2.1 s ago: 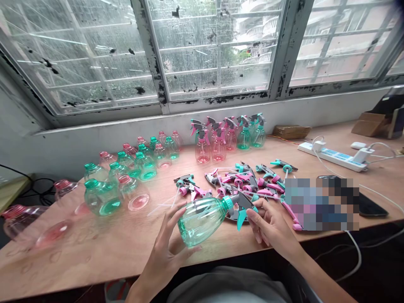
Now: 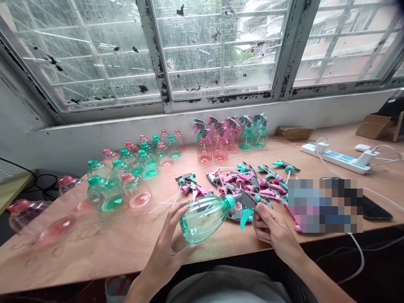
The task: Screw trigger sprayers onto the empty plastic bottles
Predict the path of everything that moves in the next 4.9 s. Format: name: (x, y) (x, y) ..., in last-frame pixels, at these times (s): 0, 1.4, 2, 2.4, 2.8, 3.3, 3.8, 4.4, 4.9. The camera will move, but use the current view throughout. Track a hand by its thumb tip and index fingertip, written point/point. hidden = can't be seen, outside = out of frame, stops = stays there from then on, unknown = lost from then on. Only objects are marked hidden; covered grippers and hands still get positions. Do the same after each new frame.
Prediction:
green spray bottle with teal and gray trigger: (209, 217) (250, 138) (237, 145) stops
clear pink plastic bottle: (136, 191) (136, 191) (136, 191) (136, 191) (136, 191) (136, 191) (146, 194) (217, 254) (202, 212)
pink and gray trigger sprayer: hidden hidden hidden hidden hidden hidden hidden (268, 170) (268, 187)
left hand: (198, 241)/(189, 207) (199, 248)/(203, 213) (198, 261)/(210, 230) (202, 264)/(210, 230) (194, 241)/(206, 232) (147, 183)/(134, 168) (159, 198)/(136, 181) (223, 283)/(204, 221) (207, 225)/(198, 195)
right hand: (258, 204)/(261, 224) (260, 124)/(267, 122) (240, 132)/(245, 129) (237, 132)/(242, 130) (251, 120)/(248, 125) (240, 232)/(235, 221) (251, 176)/(254, 175) (259, 170)/(261, 155) unknown

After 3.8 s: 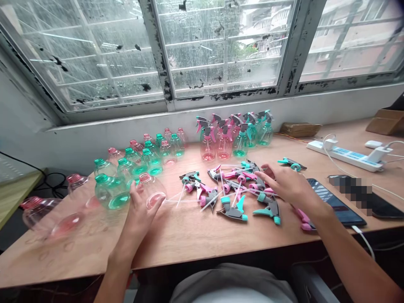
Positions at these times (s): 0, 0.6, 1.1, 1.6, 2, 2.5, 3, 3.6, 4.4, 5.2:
clear pink plastic bottle: (151, 192) (223, 252) (207, 210) (212, 223) (211, 228) (217, 229) (213, 228) (218, 233) (217, 226) (218, 225)
pink and gray trigger sprayer: hidden (274, 168) (275, 186) (276, 214) (258, 222) (258, 214) (258, 216) (261, 215) stops
left hand: (164, 196)/(141, 180) (230, 281)/(210, 219) (212, 223)/(203, 193) (213, 242)/(208, 205) (203, 229)/(199, 198) (215, 254)/(205, 201) (212, 251)/(203, 203) (214, 263)/(204, 201) (209, 245)/(200, 198) (209, 248)/(195, 197)
right hand: (256, 174)/(259, 173) (264, 168)/(267, 153) unknown

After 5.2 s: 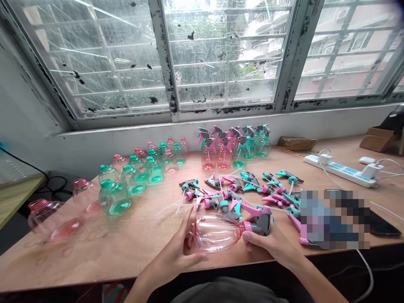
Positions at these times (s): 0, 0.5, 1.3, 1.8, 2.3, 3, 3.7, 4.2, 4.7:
left hand: (207, 256)/(195, 205) (203, 251)/(196, 206) (208, 261)/(200, 208) (208, 259)/(199, 206) (206, 255)/(193, 206) (205, 260)/(197, 206) (209, 266)/(201, 208) (205, 254)/(200, 208) (207, 259)/(202, 209)

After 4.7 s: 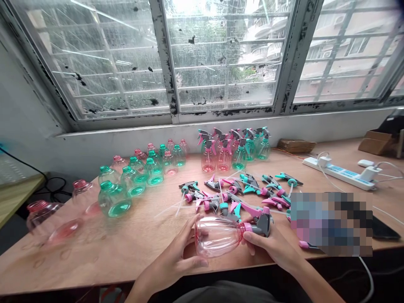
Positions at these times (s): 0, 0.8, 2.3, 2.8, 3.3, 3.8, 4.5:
left hand: (207, 262)/(201, 211) (206, 258)/(199, 210) (206, 261)/(200, 210) (206, 258)/(200, 210) (206, 264)/(194, 208) (206, 264)/(198, 211) (205, 261)/(194, 208)

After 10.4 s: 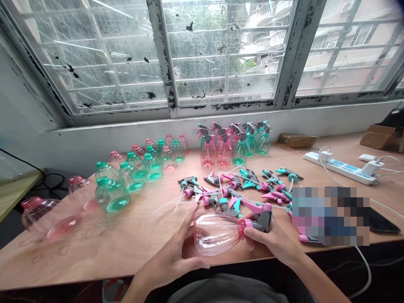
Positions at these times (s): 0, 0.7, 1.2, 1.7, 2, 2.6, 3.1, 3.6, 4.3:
left hand: (206, 262)/(198, 206) (208, 272)/(201, 208) (202, 257)/(200, 208) (201, 252)/(200, 207) (205, 263)/(201, 207) (205, 261)/(201, 207) (205, 258)/(201, 207) stops

